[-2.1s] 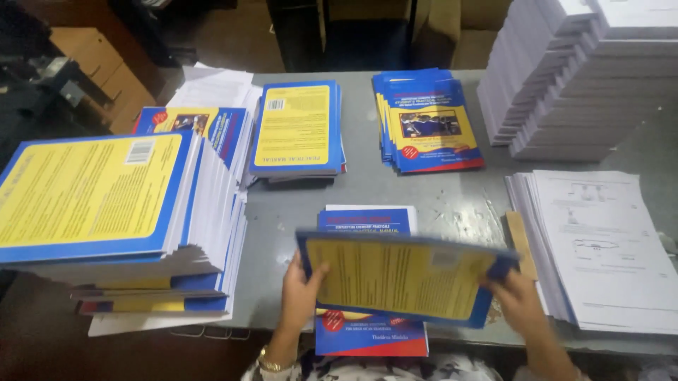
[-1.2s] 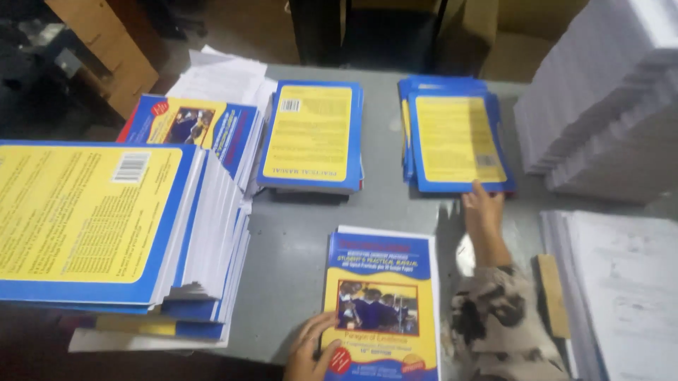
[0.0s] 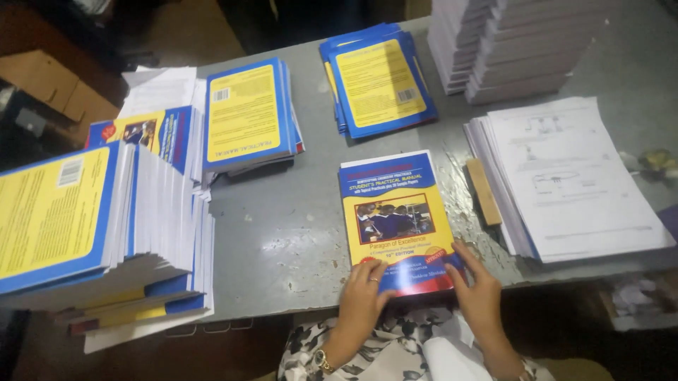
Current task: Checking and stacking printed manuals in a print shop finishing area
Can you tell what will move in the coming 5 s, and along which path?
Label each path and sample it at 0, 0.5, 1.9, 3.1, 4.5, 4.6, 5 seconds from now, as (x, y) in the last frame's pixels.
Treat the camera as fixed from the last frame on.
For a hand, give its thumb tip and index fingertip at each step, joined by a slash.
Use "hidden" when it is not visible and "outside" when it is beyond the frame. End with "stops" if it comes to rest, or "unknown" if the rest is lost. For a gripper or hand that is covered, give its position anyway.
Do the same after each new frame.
blue and red front cover sheet with photo: (395, 224) (403, 213) (379, 207) (259, 201) (402, 68) (398, 72) (388, 86)
block of white manual pages: (441, 212) (399, 226) stops
left hand: (397, 292)/(387, 263) (381, 281)/(386, 267) (373, 278)/(373, 279) (251, 268)/(261, 292) (373, 266)/(343, 234) (374, 265)/(338, 230) (371, 262)/(346, 228)
right hand: (446, 271)/(455, 243) (449, 258)/(446, 238) (435, 270)/(496, 252) (364, 237)/(373, 204) (420, 92)/(428, 72) (419, 97)/(422, 96) (436, 163)/(439, 153)

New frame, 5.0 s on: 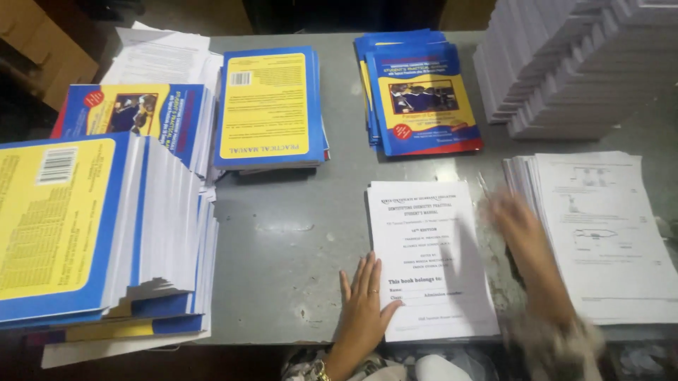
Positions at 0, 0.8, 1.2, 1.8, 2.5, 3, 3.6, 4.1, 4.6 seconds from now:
block of white manual pages: (429, 260) (437, 304) (419, 338) (440, 317) (418, 340) (394, 286) (399, 298) (366, 309) (366, 309)
yellow and blue back cover sheet: hidden hidden hidden hidden (423, 296) (387, 268) stops
left hand: (403, 301)/(378, 259) (386, 289)/(375, 251) (349, 362)/(347, 343) (352, 307)/(336, 280) (345, 207)/(352, 203) (319, 173)/(336, 183) (342, 213)/(341, 198) (324, 183)/(321, 178) (353, 292)/(367, 298)
right hand: (496, 207)/(491, 192) (476, 358)/(471, 341) (485, 358)/(479, 337) (491, 330)/(497, 297) outside/(452, 345) (386, 329)/(363, 319) (383, 333)/(361, 322) (351, 372)/(358, 323) (391, 331)/(388, 306)

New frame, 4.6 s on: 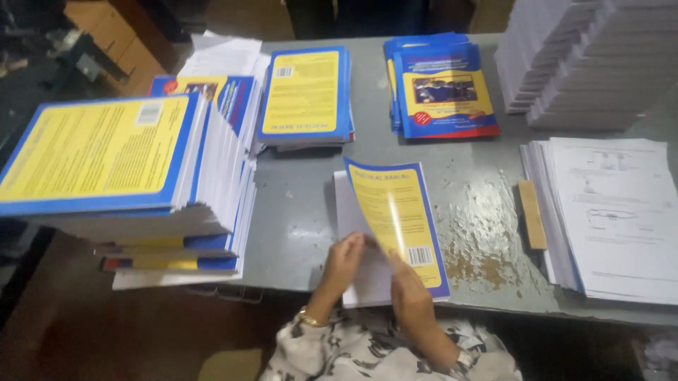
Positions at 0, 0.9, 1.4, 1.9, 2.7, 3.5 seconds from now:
block of white manual pages: (358, 235) (358, 235) (378, 216) (374, 221) (426, 255) (423, 258)
yellow and blue back cover sheet: (397, 228) (504, 59) (450, 94) stops
left hand: (361, 238)/(374, 247) (350, 250)/(354, 256) (357, 288)/(359, 304) (306, 252)/(327, 242) (343, 261)/(344, 245) (341, 260)/(330, 245)
right hand: (394, 279)/(393, 256) (462, 128)/(457, 113) (415, 159)/(401, 161) (419, 267)/(408, 250) (486, 269)/(488, 265) (479, 267)/(485, 258)

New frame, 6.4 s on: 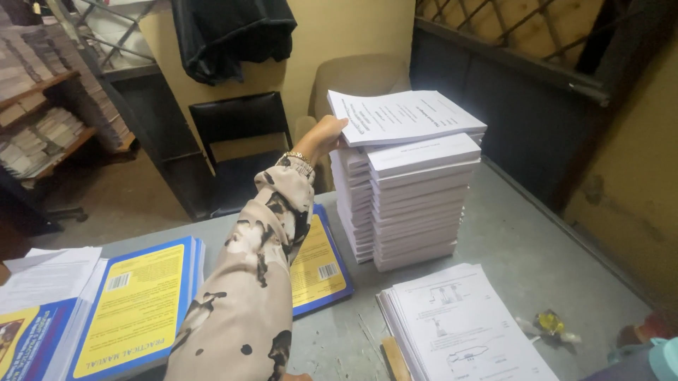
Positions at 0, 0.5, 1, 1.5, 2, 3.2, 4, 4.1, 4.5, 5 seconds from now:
block of white manual pages: (405, 116) (407, 113) (406, 112) hidden hidden (239, 210) (239, 210) (239, 210) hidden hidden
manual pages with yellow back cover: (136, 307) (136, 307) (136, 307) (136, 307) (122, 307) (107, 324) outside outside outside outside
left hand: (355, 118)/(347, 124) (354, 120)/(348, 125) (349, 112)/(347, 126) (155, 362)/(153, 357) (162, 361)/(153, 350) (154, 350)/(149, 349) outside (250, 377)/outside outside outside

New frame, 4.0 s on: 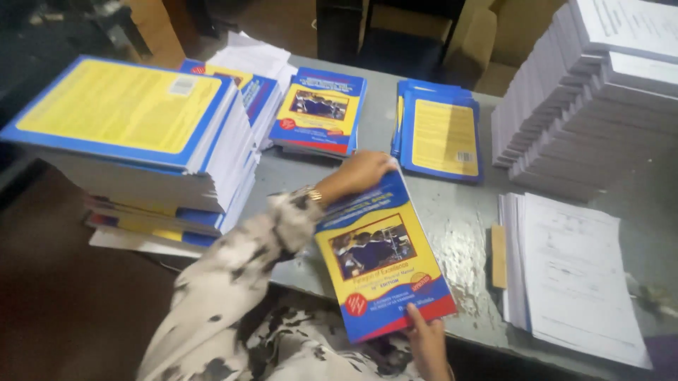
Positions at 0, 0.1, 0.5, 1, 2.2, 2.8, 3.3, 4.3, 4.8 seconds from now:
manual pages with yellow back cover: (383, 259) (395, 262) (411, 263) stops
blue and red front cover sheet with photo: (379, 254) (393, 256) (413, 257) (411, 256) (404, 247) (407, 249) (403, 245) (325, 235) (310, 241)
left hand: (397, 164)/(397, 173) (425, 187)/(417, 194) (407, 322)/(410, 307) (405, 327)/(405, 305) (391, 306)/(383, 293) (395, 311)/(388, 295) (387, 294)/(372, 293) (269, 245)/(261, 240) (272, 259)/(260, 260)
right hand: (410, 305)/(409, 299) (411, 308)/(407, 303) (418, 311)/(416, 308) (445, 311)/(421, 293) (476, 260)/(479, 256) (485, 271)/(491, 260) (479, 275)/(491, 266) (369, 217)/(379, 201) (371, 214)/(380, 200)

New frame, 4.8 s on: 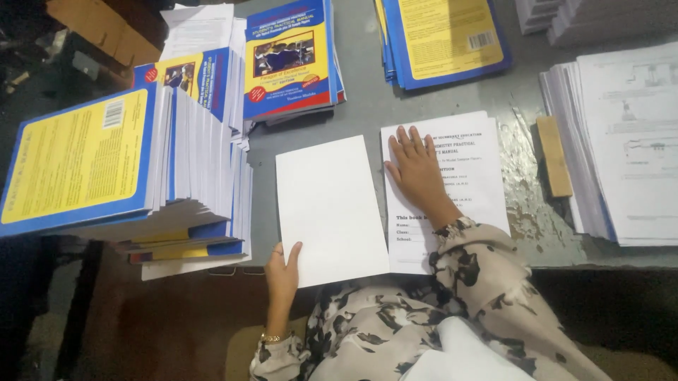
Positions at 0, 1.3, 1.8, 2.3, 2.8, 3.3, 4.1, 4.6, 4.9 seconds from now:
manual pages with yellow back cover: (447, 193) (447, 193) (447, 193) (447, 193) (447, 198) (450, 268) (442, 214) (447, 217) (437, 219)
blue and red front cover sheet with photo: (331, 212) (304, 226) outside (450, 23) stops
left hand: (300, 244)/(291, 246) (274, 253)/(270, 236) (392, 245)/(383, 215) (396, 248)/(389, 209) (420, 158)/(412, 120) (348, 274)/(348, 278) (345, 234)/(338, 220) (341, 236)/(342, 222) (336, 211)/(343, 203)
right hand: (384, 161)/(390, 140) (351, 280)/(328, 227) (464, 84)/(465, 70) (432, 76)/(430, 83) (467, 290)/(464, 285) (516, 286)/(513, 273) (501, 230)/(519, 216) (508, 225)/(523, 212) (511, 243)/(517, 224)

